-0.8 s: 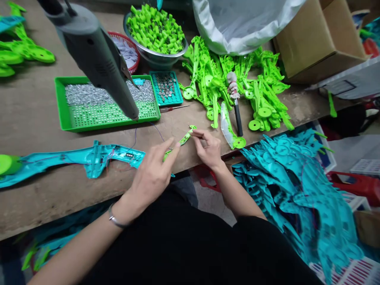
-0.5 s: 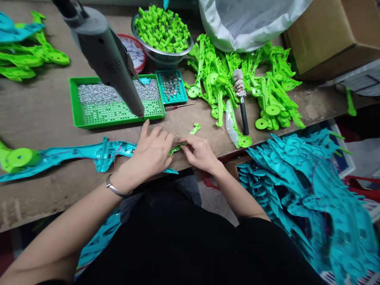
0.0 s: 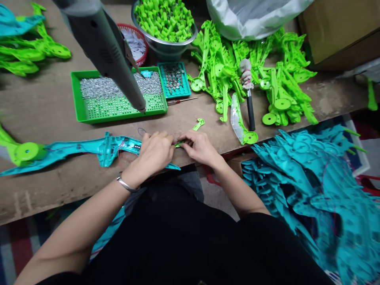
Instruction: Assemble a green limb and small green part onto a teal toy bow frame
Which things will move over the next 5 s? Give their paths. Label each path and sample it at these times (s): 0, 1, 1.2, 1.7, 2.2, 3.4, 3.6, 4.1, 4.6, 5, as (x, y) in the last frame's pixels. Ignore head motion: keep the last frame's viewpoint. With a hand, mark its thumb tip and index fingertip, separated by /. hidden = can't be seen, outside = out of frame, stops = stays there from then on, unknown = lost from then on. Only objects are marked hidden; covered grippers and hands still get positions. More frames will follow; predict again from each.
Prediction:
thin green bow limb: (188, 137) (185, 137) (185, 138) (185, 137) (186, 137) (184, 140) (184, 140) (181, 140) stops
left hand: (172, 144)/(170, 146) (167, 154)/(170, 151) (167, 150)/(168, 151) (168, 147)/(168, 149) (165, 147)/(166, 150) (166, 158)/(167, 151) (164, 159)/(167, 152) (155, 156)/(158, 157) (147, 146)/(148, 150) (149, 150)/(148, 154)
right hand: (184, 144)/(178, 143) (179, 142)/(177, 143) (179, 142)/(177, 143) (179, 141)/(177, 144) (183, 144)/(172, 148) (176, 150)/(173, 152) (176, 152)/(170, 152) (167, 153)/(166, 154) (165, 156)/(161, 153) (163, 154)/(158, 151)

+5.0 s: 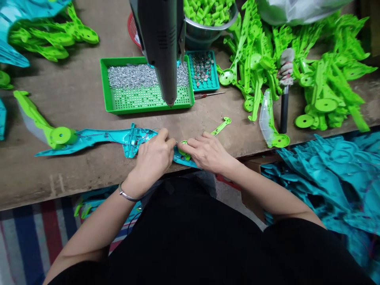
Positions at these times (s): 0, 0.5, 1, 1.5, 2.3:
left hand: (173, 145)/(170, 149) (165, 143)/(166, 148) (162, 139)/(164, 142) (167, 136)/(170, 136) (168, 153)/(168, 147)
right hand: (187, 150)/(181, 147) (187, 151)/(175, 146) stops

